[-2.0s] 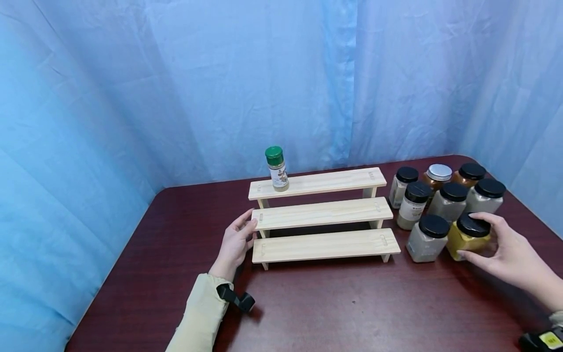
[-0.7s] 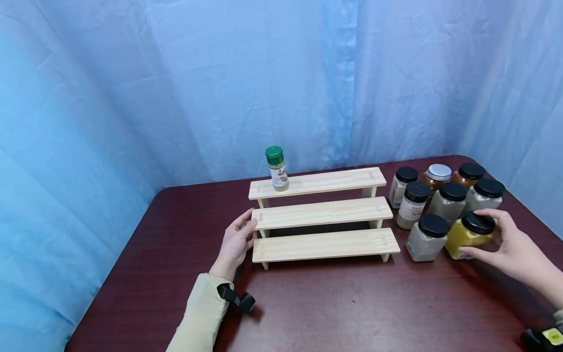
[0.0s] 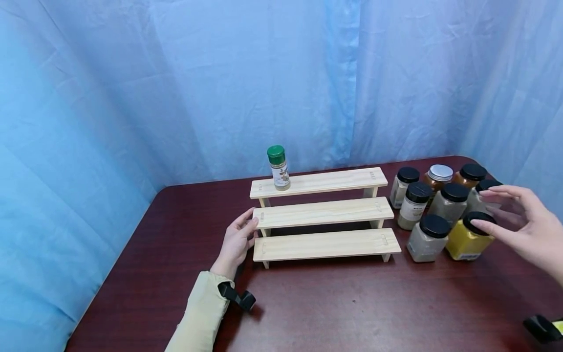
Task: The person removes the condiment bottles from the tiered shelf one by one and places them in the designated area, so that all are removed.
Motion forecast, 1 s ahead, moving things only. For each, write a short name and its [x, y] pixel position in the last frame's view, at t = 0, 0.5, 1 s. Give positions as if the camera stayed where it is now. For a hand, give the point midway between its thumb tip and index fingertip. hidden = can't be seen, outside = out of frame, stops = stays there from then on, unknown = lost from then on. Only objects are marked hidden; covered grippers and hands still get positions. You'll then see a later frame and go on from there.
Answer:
right hand: [481, 203] [459, 197] [404, 196]

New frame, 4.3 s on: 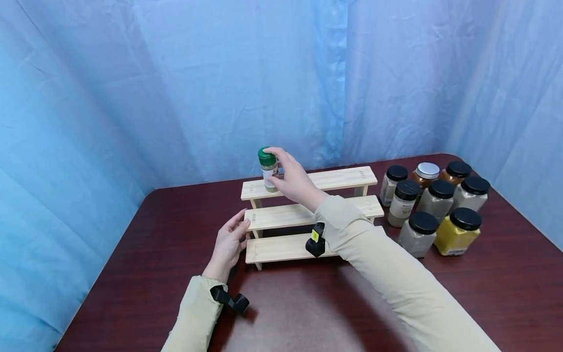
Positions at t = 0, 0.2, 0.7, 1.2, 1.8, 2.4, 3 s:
green-capped spice bottle: [269, 169] [270, 169] [274, 171] [278, 176] [295, 196] [314, 211] [349, 211]
right hand: [270, 164] [271, 164] [275, 164] [282, 171] [300, 190] [321, 206] [357, 208]

